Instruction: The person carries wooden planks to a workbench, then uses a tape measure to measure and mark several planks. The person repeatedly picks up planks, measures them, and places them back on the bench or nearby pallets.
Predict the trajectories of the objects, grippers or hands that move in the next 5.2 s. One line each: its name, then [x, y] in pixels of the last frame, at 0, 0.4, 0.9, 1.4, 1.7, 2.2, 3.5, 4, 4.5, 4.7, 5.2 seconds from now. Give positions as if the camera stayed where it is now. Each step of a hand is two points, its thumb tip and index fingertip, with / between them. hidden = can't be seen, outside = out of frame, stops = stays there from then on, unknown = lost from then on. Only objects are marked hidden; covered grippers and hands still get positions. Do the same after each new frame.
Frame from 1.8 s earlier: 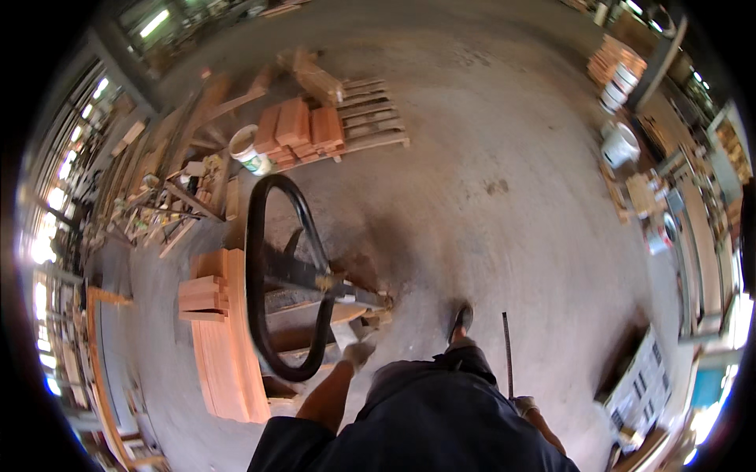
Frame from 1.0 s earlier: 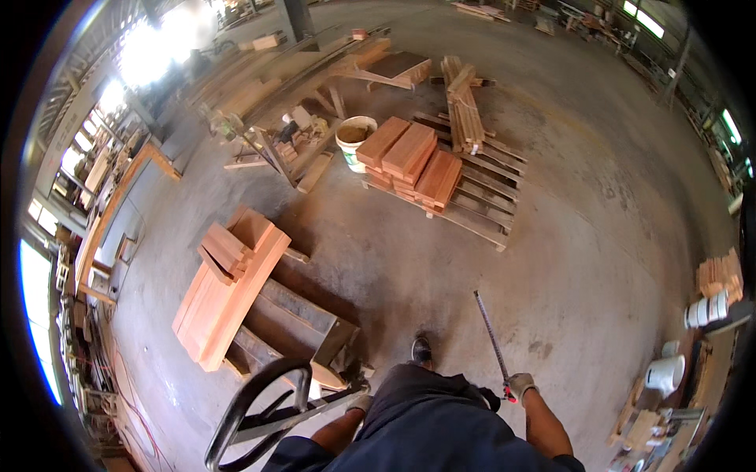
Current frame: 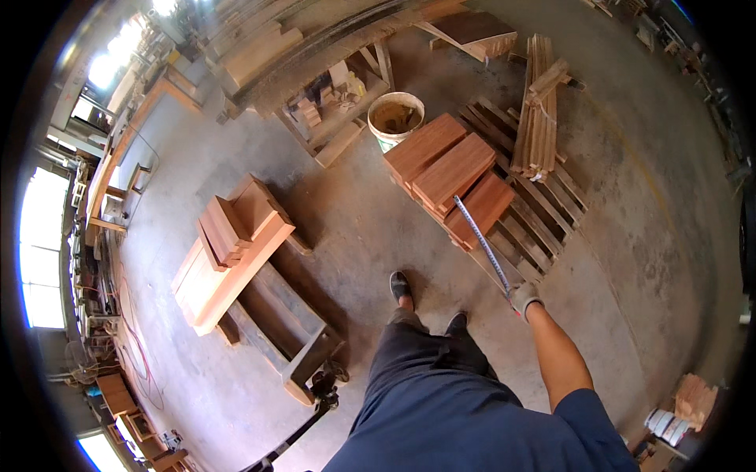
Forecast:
red tape measure: [513, 296] [506, 268] [492, 242] [492, 244] [491, 245] [492, 248] [495, 365] [511, 297] [505, 295] [484, 325] [406, 400]
short wide wooden plank: [454, 169] [454, 169] [454, 169] [454, 169] [454, 169] [454, 169] [451, 190] [370, 323] [445, 452] [468, 457] [490, 463]
left hand: [370, 387]/[370, 392] [361, 354]/[364, 362] [375, 359]/[379, 369] [378, 357]/[381, 369] [379, 357]/[383, 370] [377, 337]/[378, 352] [439, 242]/[419, 206] [388, 347]/[371, 346] [464, 452]/[465, 458] [480, 452]/[485, 455] [474, 457]/[483, 453]
right hand: [511, 291]/[513, 293] [500, 259]/[504, 265] [488, 238]/[492, 242] [488, 242]/[494, 244] [487, 241]/[493, 245] [488, 244]/[493, 248] [491, 354]/[491, 361] [502, 287]/[504, 291] [500, 301]/[503, 293] [476, 334]/[483, 327] [404, 408]/[407, 398]

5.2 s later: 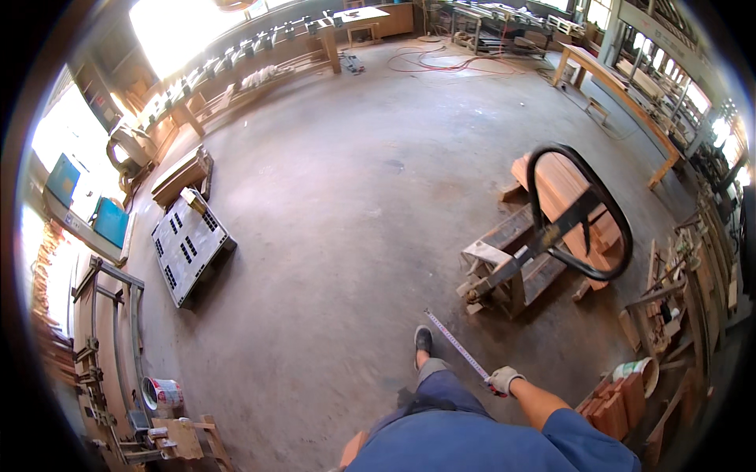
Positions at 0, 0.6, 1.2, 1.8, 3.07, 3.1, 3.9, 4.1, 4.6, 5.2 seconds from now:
red tape measure: [494, 385] [443, 253] [482, 219] [511, 175] [552, 111] [555, 110] [555, 92] [554, 84] [551, 89] [566, 102]
short wide wooden plank: [353, 450] [351, 339] [355, 232] [394, 156] [472, 88] [473, 88] [485, 85] [483, 77] [482, 88] [507, 75]
left hand: [377, 438]/[368, 443] [355, 323]/[345, 332] [360, 222]/[348, 229] [398, 147]/[395, 156] [480, 79]/[472, 84] [482, 80]/[474, 84] [494, 74]/[488, 79] [494, 68]/[484, 72] [487, 77]/[481, 81] [516, 73]/[513, 74]
right hand: [487, 382]/[490, 384] [440, 254]/[440, 255] [480, 217]/[480, 223] [508, 171]/[509, 177] [550, 107]/[551, 112] [551, 106]/[552, 110] [552, 90]/[554, 93] [551, 82]/[550, 84] [549, 87]/[549, 90] [564, 99]/[564, 103]

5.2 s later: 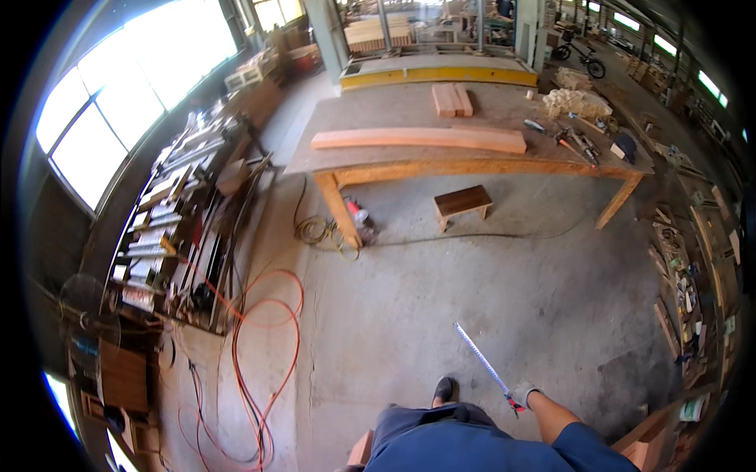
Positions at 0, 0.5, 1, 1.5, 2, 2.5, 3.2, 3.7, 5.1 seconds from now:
red tape measure: [516, 404] [506, 381] [484, 346] [500, 290] [471, 298] [478, 276] [484, 164] [481, 165] [486, 158]
short wide wooden plank: [360, 451] [374, 308] [437, 186] [465, 141] [480, 140] [487, 141] [483, 150] stops
left hand: [373, 445]/[373, 453] [364, 324]/[366, 329] [408, 202]/[418, 207] [436, 146]/[443, 153] [443, 149]/[457, 129] [448, 149]/[463, 129] [488, 144]/[491, 142] stops
right hand: [504, 398]/[509, 401] [498, 369]/[499, 376] [481, 332]/[481, 343] [500, 278]/[497, 286] [474, 288]/[471, 291] [480, 267]/[477, 271] [489, 153]/[488, 162] [485, 158]/[482, 168] [490, 152]/[489, 159]

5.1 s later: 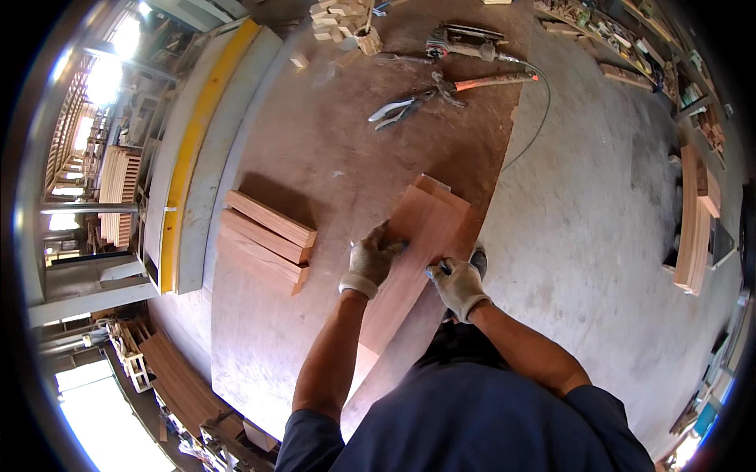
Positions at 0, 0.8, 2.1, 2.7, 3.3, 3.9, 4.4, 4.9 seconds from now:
red tape measure: [438, 281] [463, 285] [461, 281] [493, 317] [518, 318] [491, 238] hidden hidden
short wide wooden plank: [411, 262] [390, 274] [386, 277] [391, 276] [317, 322] [291, 360] stops
short narrow wooden plank: [380, 262] [380, 262] [380, 262] [380, 262] [380, 262] [380, 262] [385, 253] [391, 249]
left hand: [400, 245]/[388, 223] [379, 324]/[345, 302] [394, 329]/[341, 315] [421, 309]/[375, 265] [342, 360]/[297, 330] [336, 349]/[310, 332] [405, 335]/[357, 309] [378, 301]/[358, 293]
right hand: [432, 268]/[435, 267] [450, 260]/[453, 269] [447, 253]/[452, 264] [479, 296]/[480, 301] [510, 297]/[508, 303] [470, 215]/[474, 222] [435, 179]/[445, 163] [436, 184]/[442, 175]

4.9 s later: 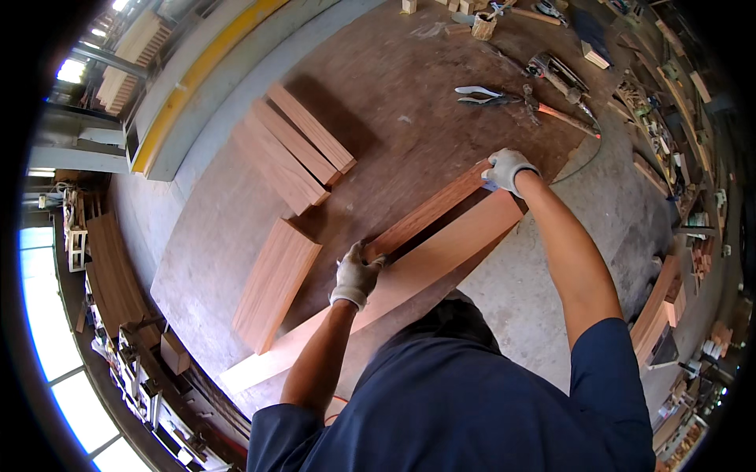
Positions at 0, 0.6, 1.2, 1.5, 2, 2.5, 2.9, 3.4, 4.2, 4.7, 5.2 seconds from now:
red tape measure: hidden hidden hidden [489, 305] [480, 324] [481, 288] [470, 291] [502, 308] [525, 288] stops
short narrow wooden plank: [428, 211] [435, 220] [439, 222] [427, 205] [431, 212] stops
left hand: [384, 257]/[364, 242] [379, 275]/[374, 268] [445, 278]/[434, 218] [440, 262]/[431, 202] [436, 265]/[429, 204] [470, 276]/[463, 257] [470, 285]/[475, 275] [437, 203]/[428, 188] [460, 252]/[448, 194] stops
right hand: [487, 174]/[494, 170] [502, 193]/[502, 182] [498, 261]/[500, 261] [485, 283]/[477, 281] [476, 311]/[468, 306] [471, 296]/[485, 268] [463, 297]/[476, 264] [500, 304]/[497, 310] [525, 284]/[527, 286] stops

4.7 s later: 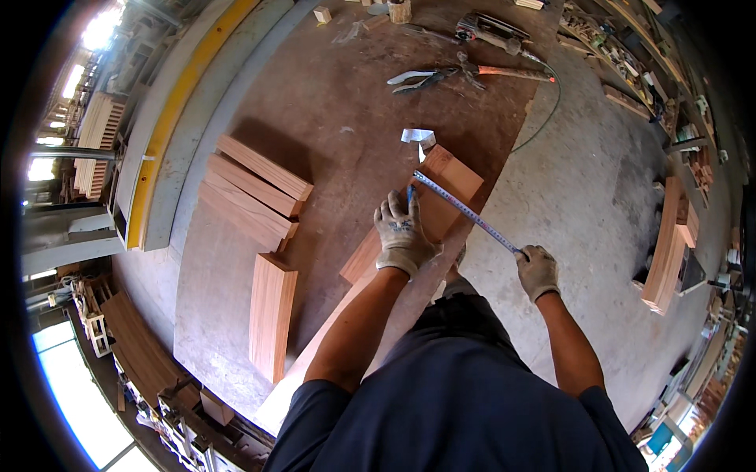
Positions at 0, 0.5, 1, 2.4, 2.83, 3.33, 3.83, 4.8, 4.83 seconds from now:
red tape measure: [522, 256] [522, 257] [522, 257] [515, 286] [506, 283] [480, 269] [447, 248] stops
short wide wooden plank: [272, 316] [272, 316] [272, 316] [320, 277] [409, 222] [416, 214] [418, 224] stops
left hand: [438, 242]/[410, 188] [437, 242]/[410, 188] [437, 241]/[409, 187] [340, 328]/[296, 274] [422, 261]/[385, 204] [428, 244]/[393, 195] [415, 203]/[404, 176] stops
right hand: [518, 254]/[523, 254] [518, 253]/[523, 254] [518, 252]/[524, 254] [514, 266]/[510, 273] [506, 266]/[500, 272] [481, 245]/[474, 246] [443, 233]/[443, 231] [438, 233]/[436, 235] [438, 233]/[437, 234]

